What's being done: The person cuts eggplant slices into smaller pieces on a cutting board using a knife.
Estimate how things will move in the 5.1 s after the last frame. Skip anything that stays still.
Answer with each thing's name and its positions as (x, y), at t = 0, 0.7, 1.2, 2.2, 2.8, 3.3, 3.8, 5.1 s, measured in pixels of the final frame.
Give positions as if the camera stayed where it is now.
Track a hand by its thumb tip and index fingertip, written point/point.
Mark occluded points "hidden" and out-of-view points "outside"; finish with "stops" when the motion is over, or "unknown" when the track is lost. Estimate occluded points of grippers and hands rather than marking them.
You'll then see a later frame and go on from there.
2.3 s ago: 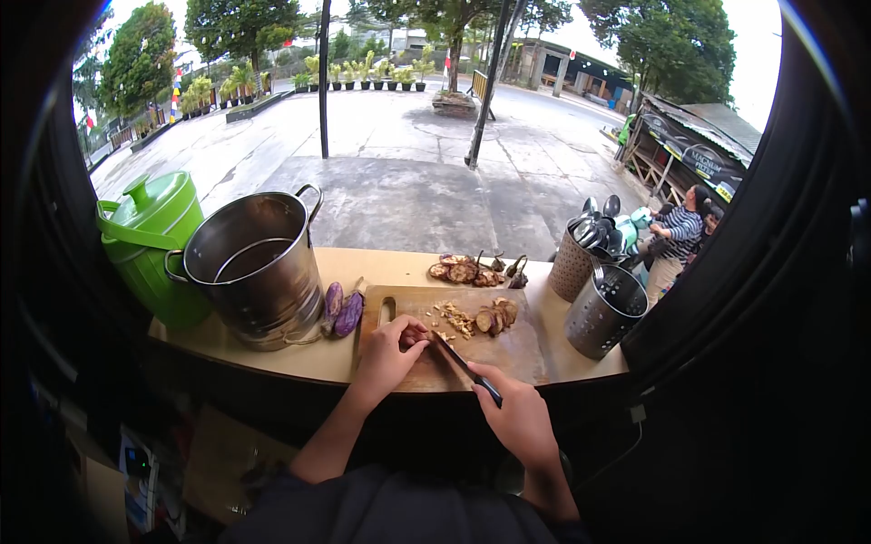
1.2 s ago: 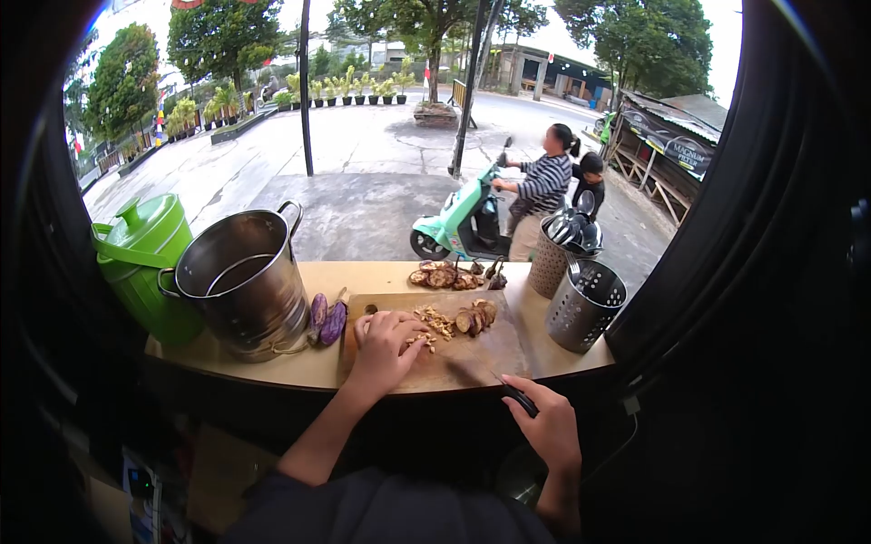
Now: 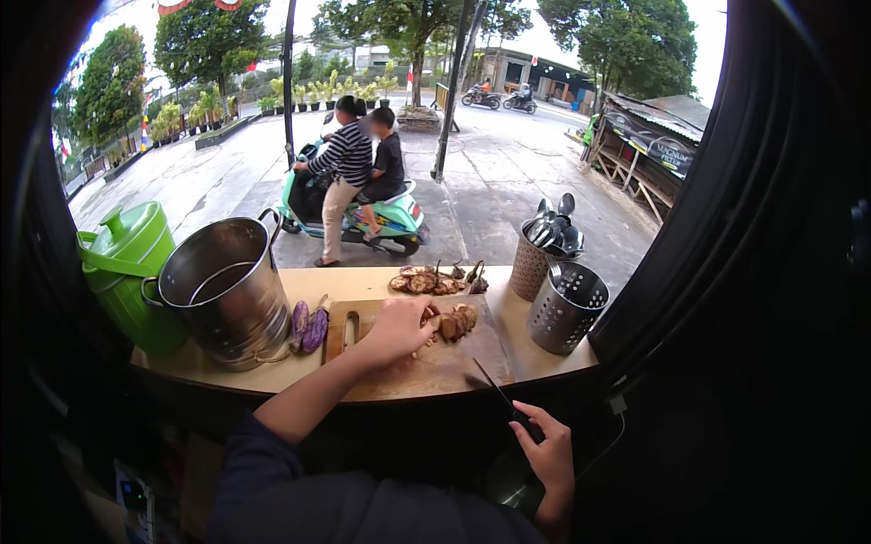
black-handled kitchen knife: (506, 400) (421, 356) (398, 355) (426, 339) (417, 341) (401, 352) (396, 345) (394, 351)
round eggplant slice: (430, 321) (354, 320) (378, 365) (393, 352) (385, 352) stops
left hand: (433, 327)/(432, 315) (371, 323)/(368, 314) (377, 359)/(377, 352) (396, 353)/(394, 340) (395, 363)/(388, 340) (389, 366)/(385, 350) stops
right hand: (511, 424)/(518, 402) (437, 374)/(432, 357) (415, 369)/(412, 353) (436, 356)/(445, 355) (422, 357)/(435, 363) (410, 370)/(416, 372) stops

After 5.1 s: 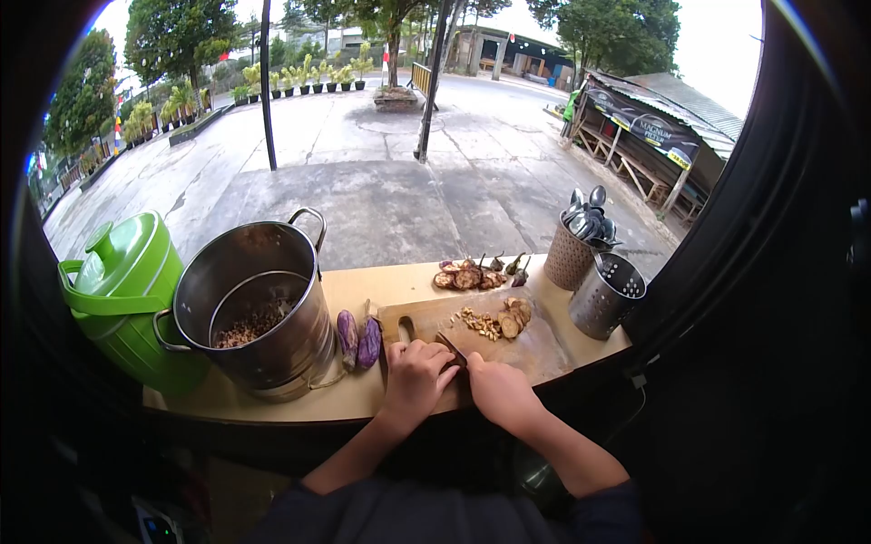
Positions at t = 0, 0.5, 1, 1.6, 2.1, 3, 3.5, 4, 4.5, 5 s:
right hand: (480, 376)/(480, 373) (485, 378)/(483, 374) (483, 387)/(485, 385) (481, 386)/(484, 385) (477, 385)/(478, 383) (477, 376)/(484, 377) (480, 385)/(482, 386) (481, 394)/(480, 390) (475, 374)/(485, 377) (479, 389)/(485, 389)

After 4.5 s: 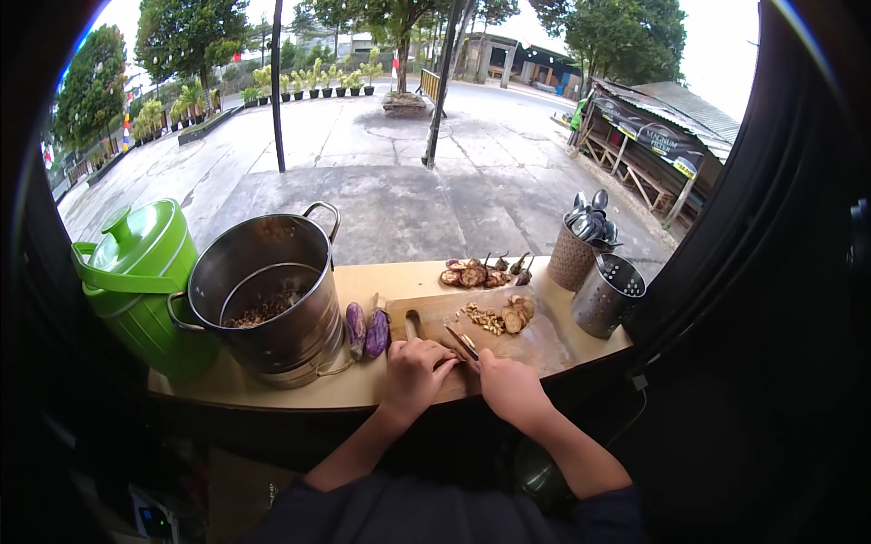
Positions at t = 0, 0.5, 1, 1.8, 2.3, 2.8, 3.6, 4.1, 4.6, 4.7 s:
black-handled kitchen knife: (470, 352) (467, 362) (458, 355) (468, 362) (465, 362) (465, 363) (480, 360) (492, 353) (495, 347) (496, 347)
left hand: (453, 363)/(449, 358) (450, 363)/(447, 359) (450, 363)/(447, 360) (449, 362)/(443, 359) (448, 361)/(443, 358) (448, 361)/(442, 358) (468, 372)/(463, 348) (459, 338)/(458, 306) unknown
right hand: (478, 365)/(488, 369) (482, 380)/(488, 381) (475, 376)/(475, 375) (481, 378)/(488, 380) (482, 380)/(486, 381) (486, 385)/(484, 382) (489, 363)/(494, 364) (494, 363)/(507, 357) stops

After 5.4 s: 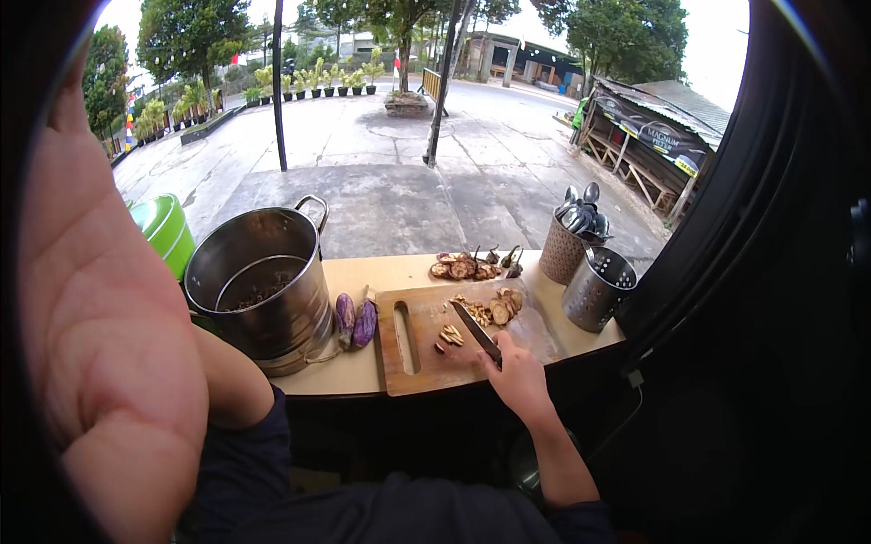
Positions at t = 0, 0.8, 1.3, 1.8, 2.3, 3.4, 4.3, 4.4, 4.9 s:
black-handled kitchen knife: (483, 339) (484, 339) (484, 338) (485, 346) (515, 354) (482, 357) (472, 367) stops
right hand: (481, 355)/(496, 346) (481, 354)/(495, 346) (481, 353)/(497, 347) (495, 371)/(497, 348) (517, 375)/(524, 360) (501, 377)/(500, 361) (483, 389)/(480, 361) stops

